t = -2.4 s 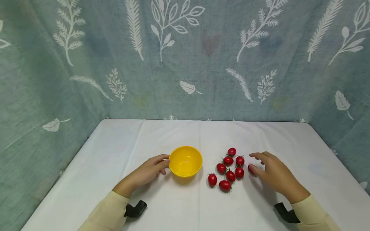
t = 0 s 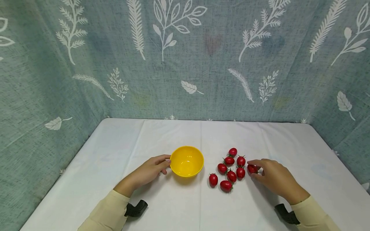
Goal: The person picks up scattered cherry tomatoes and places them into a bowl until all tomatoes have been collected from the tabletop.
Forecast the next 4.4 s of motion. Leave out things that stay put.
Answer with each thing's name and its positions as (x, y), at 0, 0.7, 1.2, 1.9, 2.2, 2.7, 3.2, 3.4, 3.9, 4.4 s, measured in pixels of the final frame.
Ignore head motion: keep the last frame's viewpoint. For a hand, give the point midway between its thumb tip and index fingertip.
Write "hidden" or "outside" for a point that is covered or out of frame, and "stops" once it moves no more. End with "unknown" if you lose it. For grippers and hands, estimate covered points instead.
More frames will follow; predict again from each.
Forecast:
red cherry tomato: (252, 169) (251, 165) (247, 165) (242, 168) (238, 169) (227, 169) (212, 166) (207, 165) (199, 163) (195, 162)
right hand: (242, 171) (240, 167) (237, 166) (232, 169) (229, 171) (219, 171) (204, 168) (199, 167) (190, 165) (186, 163)

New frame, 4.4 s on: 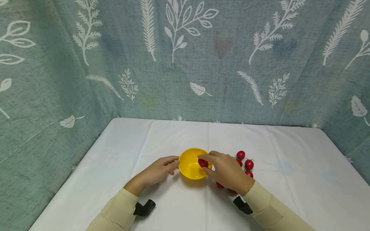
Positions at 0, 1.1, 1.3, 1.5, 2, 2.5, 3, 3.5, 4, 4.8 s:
right hand: (194, 164) (188, 166) (187, 166) (187, 167) (187, 166) (194, 165) (206, 168) (215, 169) (226, 164) (236, 161)

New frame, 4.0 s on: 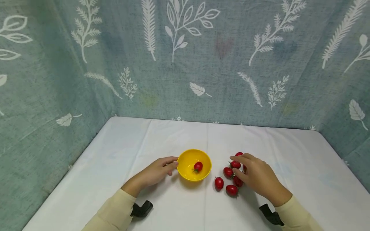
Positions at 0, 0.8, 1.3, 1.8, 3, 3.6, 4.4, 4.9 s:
right hand: (225, 165) (234, 162) (237, 164) (238, 165) (238, 166) (238, 167) (239, 164) (235, 163)

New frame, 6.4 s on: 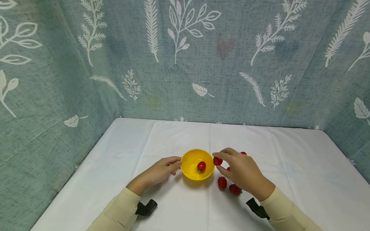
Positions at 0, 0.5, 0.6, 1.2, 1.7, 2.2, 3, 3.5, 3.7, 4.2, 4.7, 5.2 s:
red cherry tomato: (217, 160) (210, 161) (209, 161) (206, 160) (203, 161) (202, 163) (200, 165) stops
right hand: (208, 162) (201, 163) (200, 162) (196, 163) (193, 163) (192, 165) (190, 167) (190, 167) (191, 167) (199, 161) (215, 159) (228, 156)

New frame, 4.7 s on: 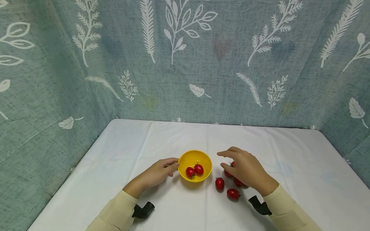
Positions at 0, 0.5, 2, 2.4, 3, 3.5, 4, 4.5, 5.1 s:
red cherry tomato: (240, 156) (240, 156) (243, 158) (244, 158) (245, 158) (244, 155) (239, 153) (232, 155) (224, 161)
right hand: (212, 160) (225, 156) (234, 160) (234, 161) (234, 161) (233, 157) (230, 154) (222, 156) (213, 163)

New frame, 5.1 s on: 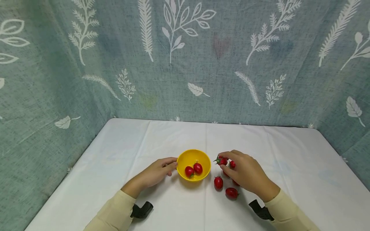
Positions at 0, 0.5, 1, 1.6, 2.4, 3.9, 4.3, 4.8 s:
red cherry tomato: (223, 160) (212, 163) (206, 164) (202, 164) (198, 165) stops
right hand: (212, 162) (203, 165) (197, 165) (192, 165) (188, 166) (197, 163) (209, 166) (219, 164)

